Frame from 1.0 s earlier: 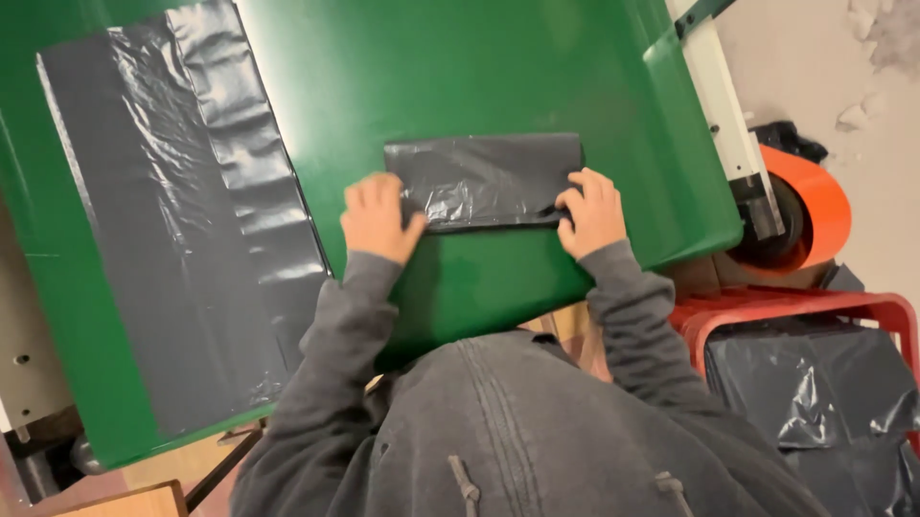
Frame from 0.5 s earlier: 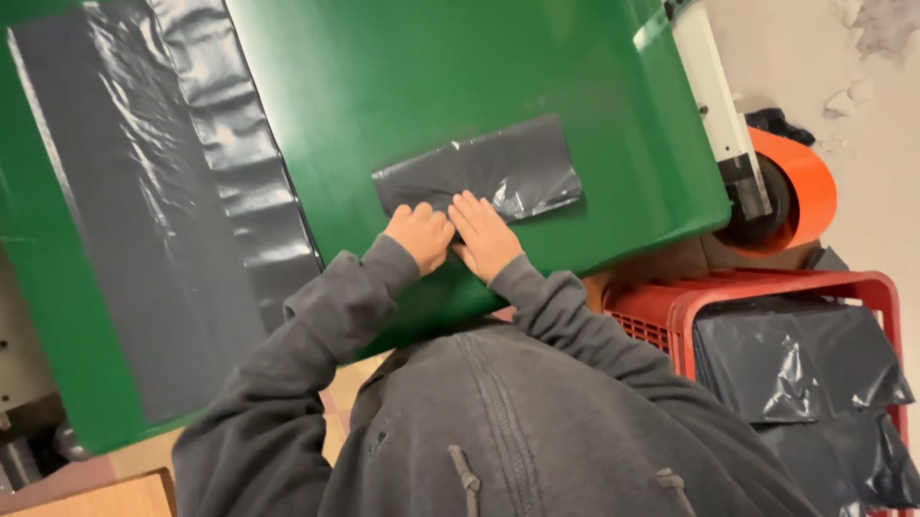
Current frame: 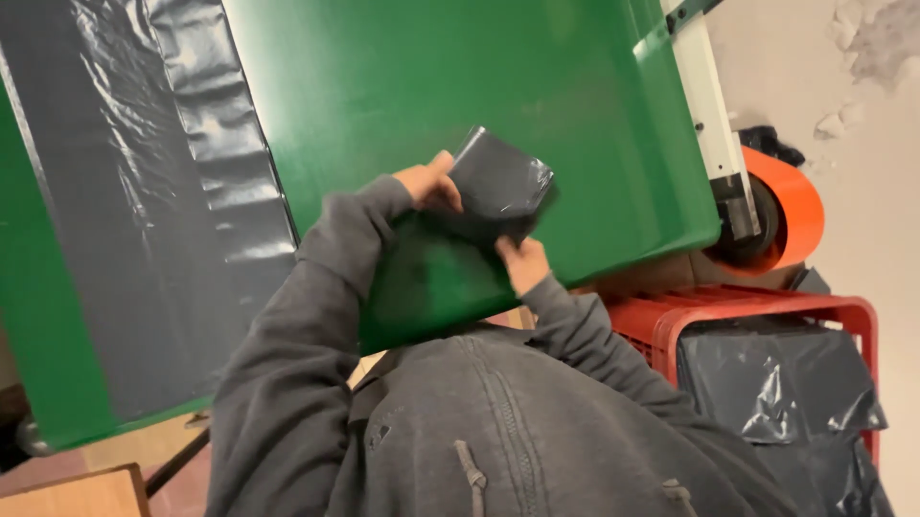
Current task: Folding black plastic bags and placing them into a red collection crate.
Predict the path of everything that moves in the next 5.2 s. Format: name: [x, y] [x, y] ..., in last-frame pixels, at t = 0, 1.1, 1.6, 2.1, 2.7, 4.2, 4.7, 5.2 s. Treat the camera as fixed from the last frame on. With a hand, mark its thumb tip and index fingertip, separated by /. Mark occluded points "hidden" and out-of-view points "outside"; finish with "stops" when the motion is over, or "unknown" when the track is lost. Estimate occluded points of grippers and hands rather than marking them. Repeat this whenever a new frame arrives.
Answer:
black plastic bag: [147, 187] [170, 253] [176, 277] [172, 278] [256, 205] [248, 273] [318, 245] [408, 223]
left hand: [446, 155]/[462, 203] [286, 337]/[224, 289] [267, 387]/[220, 342] [165, 439]/[159, 426] [126, 166]/[121, 170] [237, 351]/[222, 350] [252, 253]/[242, 256] [367, 229]/[348, 226]
right hand: [502, 244]/[498, 242] [407, 275]/[398, 196] [308, 348]/[277, 318] [359, 336]/[352, 330] [270, 117]/[260, 79] [248, 347]/[232, 334] [359, 256]/[360, 251] [445, 227]/[466, 214]

